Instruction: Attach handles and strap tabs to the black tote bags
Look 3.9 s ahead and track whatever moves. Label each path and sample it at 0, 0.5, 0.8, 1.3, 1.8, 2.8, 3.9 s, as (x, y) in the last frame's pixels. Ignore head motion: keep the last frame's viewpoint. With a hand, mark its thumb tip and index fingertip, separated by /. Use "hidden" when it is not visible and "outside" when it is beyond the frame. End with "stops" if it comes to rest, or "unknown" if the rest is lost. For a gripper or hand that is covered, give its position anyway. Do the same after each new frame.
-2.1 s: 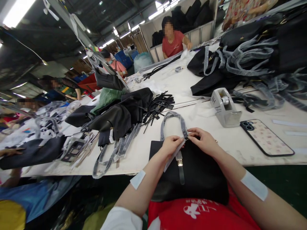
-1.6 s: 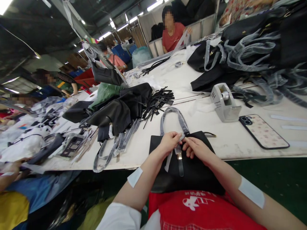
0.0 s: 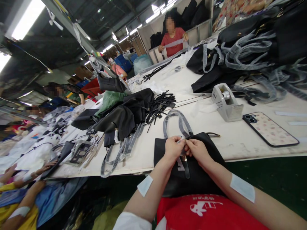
black tote bag with wrapped handles: (189, 167) (190, 168) (189, 168) (191, 166) (187, 159) (189, 165) (188, 163)
left hand: (184, 141)/(184, 143) (187, 147)/(187, 143) (181, 140)/(184, 147) (190, 143)/(186, 148) (189, 142)/(184, 147) (189, 141)/(186, 146) (187, 141)/(186, 149)
right hand: (184, 140)/(186, 147) (187, 140)/(189, 149) (186, 142)/(187, 149) (187, 144)/(188, 147) (238, 99)/(237, 106) (230, 122)/(229, 125) (188, 148)/(190, 151)

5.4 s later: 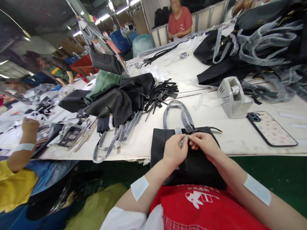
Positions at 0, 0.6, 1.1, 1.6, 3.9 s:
black tote bag with wrapped handles: (115, 105) (115, 105) (115, 105) (115, 105) (106, 112)
white protective wrapping strip: (181, 144) (184, 144) (178, 156) (179, 148) hidden
left hand: (186, 140)/(187, 137) (187, 144)/(188, 138) (188, 141)/(192, 146) (174, 153)/(176, 152) (130, 120)/(120, 118)
right hand: (186, 137)/(189, 141) (187, 138)/(188, 140) (187, 139)/(190, 143) (215, 133)/(219, 130) unknown

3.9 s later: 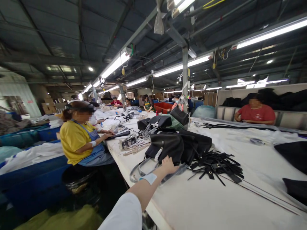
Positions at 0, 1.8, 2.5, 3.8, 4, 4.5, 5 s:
black tote bag with wrapped handles: (169, 147) (198, 196) (185, 210) outside outside outside outside
left hand: (179, 166)/(171, 157) (191, 160)/(199, 164) (181, 182)/(172, 168) (191, 189)/(193, 201) (196, 172)/(194, 175) (203, 166)/(200, 164) (219, 178)/(217, 185)

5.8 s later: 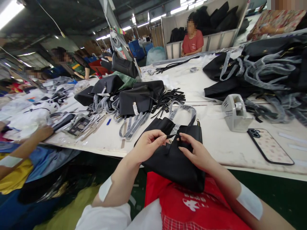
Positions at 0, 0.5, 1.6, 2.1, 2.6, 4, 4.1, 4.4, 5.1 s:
black tote bag with wrapped handles: (173, 153) (173, 153) (173, 153) (178, 155) (176, 157) (169, 159) (169, 158) (167, 156) (162, 149)
black strap tab with gold emblem: (175, 136) (173, 141) hidden (179, 120) (184, 124) (178, 127) (177, 130) (175, 133) (179, 136)
left hand: (167, 136)/(166, 145) (167, 130)/(165, 137) (187, 123)/(189, 126) (182, 118)/(185, 121) (183, 127)/(181, 130) (175, 129)/(179, 129) (171, 130)/(176, 131) (168, 142)/(167, 143) (180, 139)/(179, 142)
right hand: (181, 148)/(179, 135) (178, 153)/(174, 155) (176, 158)/(174, 160) (196, 127)/(194, 124) (190, 122)/(186, 118) (184, 128)/(183, 130) (182, 133)/(182, 136) (181, 140)/(181, 141) (179, 144)/(180, 146)

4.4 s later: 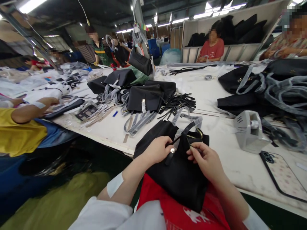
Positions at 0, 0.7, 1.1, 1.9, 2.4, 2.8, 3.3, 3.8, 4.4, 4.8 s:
black tote bag with wrapped handles: (174, 163) (170, 154) (172, 153) (181, 165) (182, 166) (182, 166) (182, 167) (181, 167) (181, 169) (179, 167)
black strap tab with gold emblem: (184, 139) (187, 143) (188, 144) (199, 145) (205, 147) (209, 148) (205, 147) (202, 145) (203, 142) (198, 145)
left hand: (175, 147)/(173, 147) (189, 147)/(186, 150) (189, 149)/(187, 150) (191, 146)/(196, 147) (203, 149)/(201, 152) (205, 149)/(211, 149) (204, 145)/(205, 144) (198, 142)/(198, 141) (201, 148)/(202, 137) (196, 153)/(194, 154)
right hand: (190, 148)/(189, 149) (187, 152)/(186, 154) (189, 154)/(188, 160) (204, 154)/(204, 158) (210, 153)/(209, 151) (214, 154)/(211, 151) (209, 153)/(207, 153) (206, 153)/(202, 151) (205, 146)/(204, 150) (201, 149)/(199, 154)

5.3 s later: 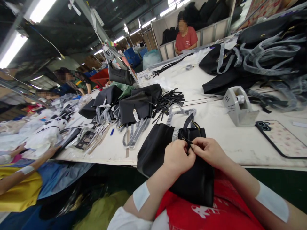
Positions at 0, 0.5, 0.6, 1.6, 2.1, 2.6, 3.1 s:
black strap tab with gold emblem: (189, 142) (193, 142) (192, 140) (192, 141) (191, 142) (190, 148) (189, 152)
left hand: (190, 149)/(188, 153) (187, 146)/(189, 148) (186, 144)/(188, 144) (190, 146)/(190, 147) (177, 133)/(178, 134) (188, 135)/(192, 146) (189, 131)/(192, 134)
right hand: (192, 147)/(191, 151) (199, 144)/(199, 148) (199, 146)/(201, 150) (196, 145)/(203, 151) (198, 149)/(207, 159) (195, 164)/(202, 170) (192, 167)/(200, 177)

